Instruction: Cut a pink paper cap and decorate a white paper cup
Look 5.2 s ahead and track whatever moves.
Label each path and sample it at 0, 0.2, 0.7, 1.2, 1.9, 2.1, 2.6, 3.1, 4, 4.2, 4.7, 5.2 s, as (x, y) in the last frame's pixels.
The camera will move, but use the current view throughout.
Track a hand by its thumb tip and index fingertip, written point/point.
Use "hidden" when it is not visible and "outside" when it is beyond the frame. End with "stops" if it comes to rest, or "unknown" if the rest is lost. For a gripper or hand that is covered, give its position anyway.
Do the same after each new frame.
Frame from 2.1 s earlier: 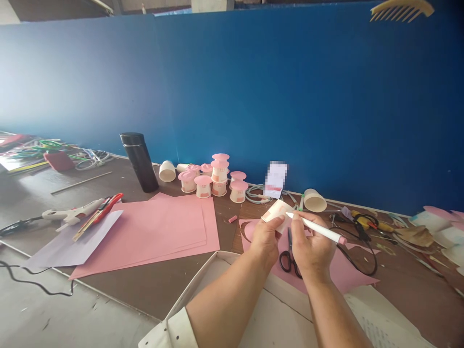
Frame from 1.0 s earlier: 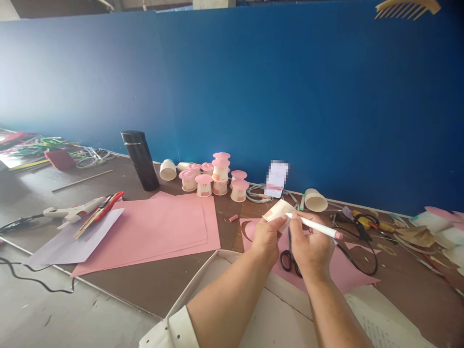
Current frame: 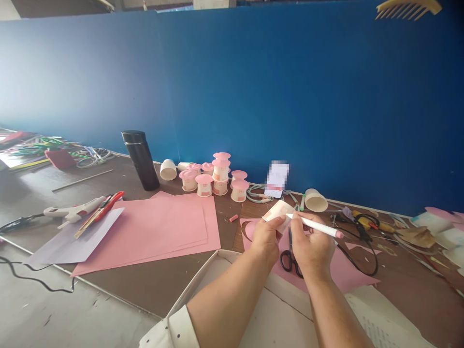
white marker with pink end: (315, 225) (323, 229) (325, 227) (325, 226) (322, 225) (322, 225) (321, 226) (319, 225) (338, 231) (331, 229) (322, 227) (317, 226)
right hand: (295, 215)/(295, 216) (302, 216)/(301, 213) (305, 213)/(303, 211) (305, 214)/(303, 213) (304, 214)/(301, 214) (303, 214)/(301, 214) (301, 215)/(300, 216) (299, 215)/(298, 217) (315, 215)/(314, 213) (312, 214)/(310, 212) (302, 215)/(302, 211) (298, 215)/(297, 213)

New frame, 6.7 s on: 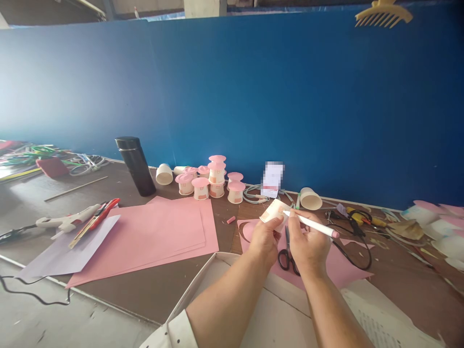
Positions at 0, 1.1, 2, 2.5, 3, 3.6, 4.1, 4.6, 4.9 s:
white paper cup: (275, 214) (275, 214) (283, 218) (288, 220) (288, 220) (290, 221) (289, 220) (298, 218) (291, 209)
white marker with pink end: (311, 223) (312, 223) hidden hidden hidden hidden hidden hidden (330, 228)
right hand: (293, 214)/(292, 213) (293, 213)/(292, 213) (304, 208)/(285, 206) (307, 208)/(286, 207) (305, 209)/(289, 214) (304, 211)/(292, 219) (306, 210)/(294, 212) (319, 209)/(306, 213) (330, 211)/(324, 209)

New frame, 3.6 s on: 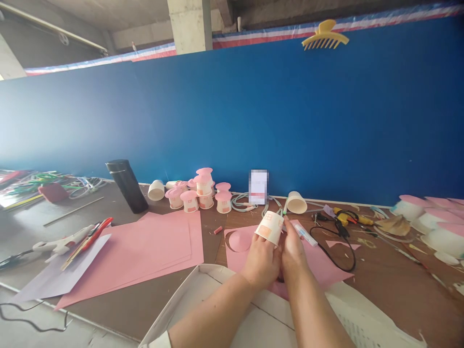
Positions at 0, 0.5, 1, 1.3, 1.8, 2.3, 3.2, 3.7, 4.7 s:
white paper cup: (270, 227) (270, 226) (275, 224) (266, 215) (258, 210) stops
white marker with pink end: hidden hidden hidden (306, 231) (287, 235) stops
left hand: (279, 247)/(282, 222) (281, 246)/(282, 246) (277, 233)/(281, 230) (266, 224)/(265, 227) (259, 218)/(264, 219) (263, 218)/(268, 217) (264, 218)/(269, 218) (263, 219)/(268, 220) (260, 217)/(265, 221)
right hand: (283, 216)/(273, 225) (284, 215)/(276, 218) (294, 213)/(285, 218) (303, 214)/(301, 212) (268, 221)/(270, 218) (265, 221)/(268, 221) stops

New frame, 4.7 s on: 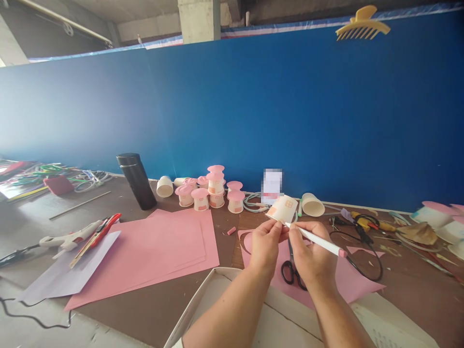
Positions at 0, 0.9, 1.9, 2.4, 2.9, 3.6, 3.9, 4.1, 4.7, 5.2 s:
left hand: (285, 220)/(289, 224) (281, 219)/(286, 223) (278, 218)/(282, 222) (278, 218)/(282, 222) (273, 219)/(275, 220) stops

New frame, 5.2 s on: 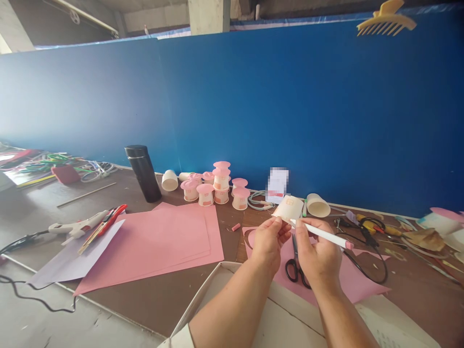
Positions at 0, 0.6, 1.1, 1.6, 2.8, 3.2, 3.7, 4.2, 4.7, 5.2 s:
white marker with pink end: (322, 233) (321, 233) (314, 231) (305, 228) (304, 229) (304, 229) (308, 230) (304, 228) stops
right hand: (299, 223)/(301, 222) (299, 223)/(300, 223) (295, 222)/(297, 220) (288, 221)/(290, 220) stops

